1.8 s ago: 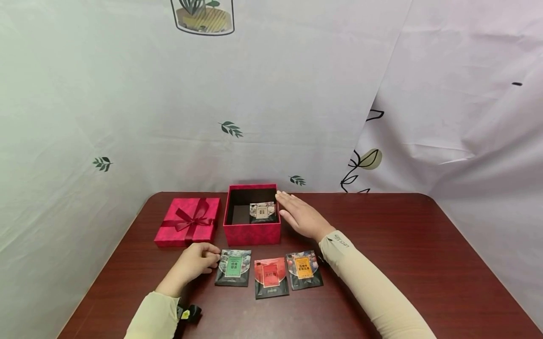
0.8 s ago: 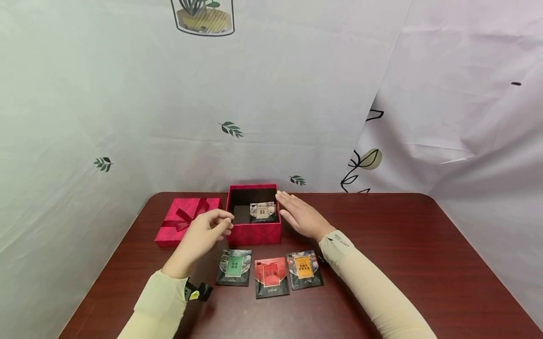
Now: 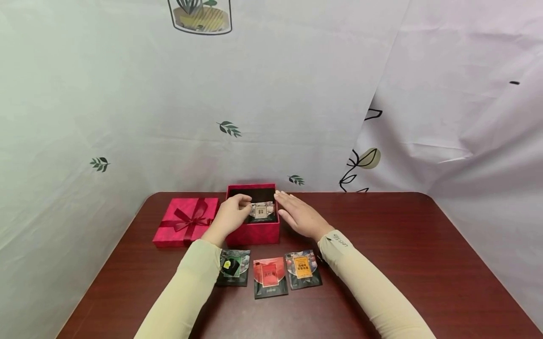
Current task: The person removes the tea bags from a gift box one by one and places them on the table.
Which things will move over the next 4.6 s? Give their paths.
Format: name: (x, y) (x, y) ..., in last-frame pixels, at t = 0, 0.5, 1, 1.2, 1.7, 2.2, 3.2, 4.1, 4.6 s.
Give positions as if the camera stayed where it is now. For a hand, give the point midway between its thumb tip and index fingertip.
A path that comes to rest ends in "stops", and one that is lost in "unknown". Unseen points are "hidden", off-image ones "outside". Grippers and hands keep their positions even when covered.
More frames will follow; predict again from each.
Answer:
beige tea bag: (261, 212) (261, 212) (263, 211) (263, 211) (264, 209) (265, 208) (264, 203) (256, 195) (258, 210)
left hand: (246, 203) (249, 204) (251, 211) (251, 208) (250, 206) (251, 207) (250, 207) (237, 201) (238, 219)

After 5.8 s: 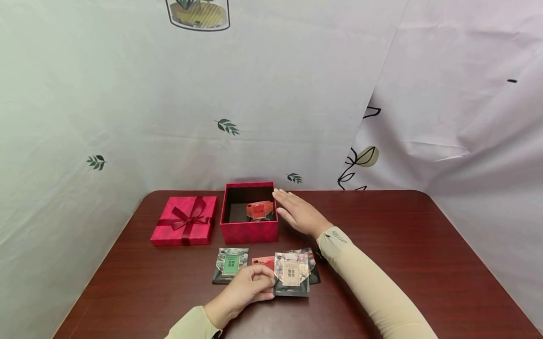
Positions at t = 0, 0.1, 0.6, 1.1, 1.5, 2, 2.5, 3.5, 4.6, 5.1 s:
beige tea bag: (292, 273) (295, 278) (308, 299) (312, 304) stops
left hand: (272, 285) (275, 290) (289, 311) (293, 319) (291, 317) (288, 308) (266, 246) (251, 200) stops

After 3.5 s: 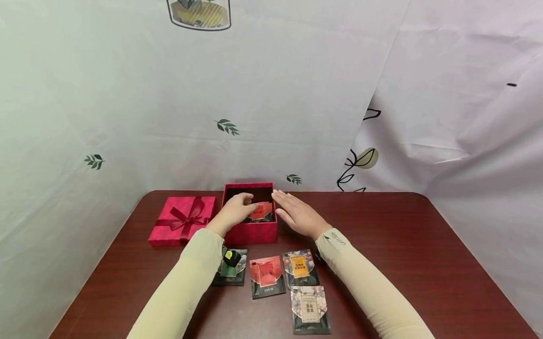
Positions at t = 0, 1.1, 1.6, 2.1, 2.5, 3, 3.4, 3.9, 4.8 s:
red tea bag: (261, 212) (262, 211) (261, 211) (263, 208) (263, 207) (262, 204) (260, 199) (253, 197) (251, 214)
left hand: (250, 201) (250, 207) (249, 204) (248, 206) (251, 210) (247, 207) (243, 202) (234, 200) (231, 223)

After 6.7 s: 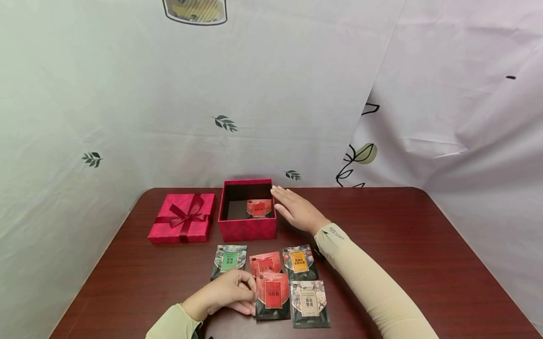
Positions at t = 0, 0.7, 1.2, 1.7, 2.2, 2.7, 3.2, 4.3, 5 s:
left hand: (251, 302) (252, 310) (250, 295) (245, 248) (243, 205) (245, 194) (244, 198) (247, 201) (248, 207)

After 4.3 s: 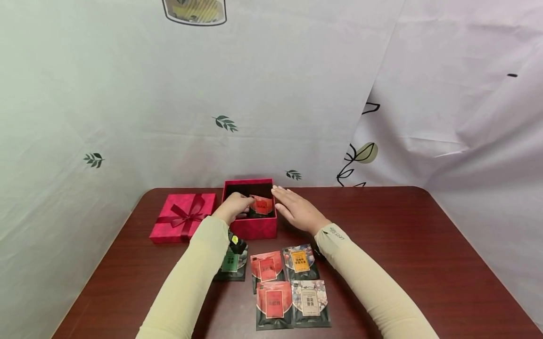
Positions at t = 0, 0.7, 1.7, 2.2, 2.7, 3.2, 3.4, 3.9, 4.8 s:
red tea bag: (261, 206) (262, 204) (260, 200) (258, 193) (246, 193) (240, 214) (237, 228) (237, 258) (236, 281)
left hand: (247, 201) (249, 207) (244, 198) (240, 191) (226, 194) (220, 220) (219, 234) (220, 262) (217, 290)

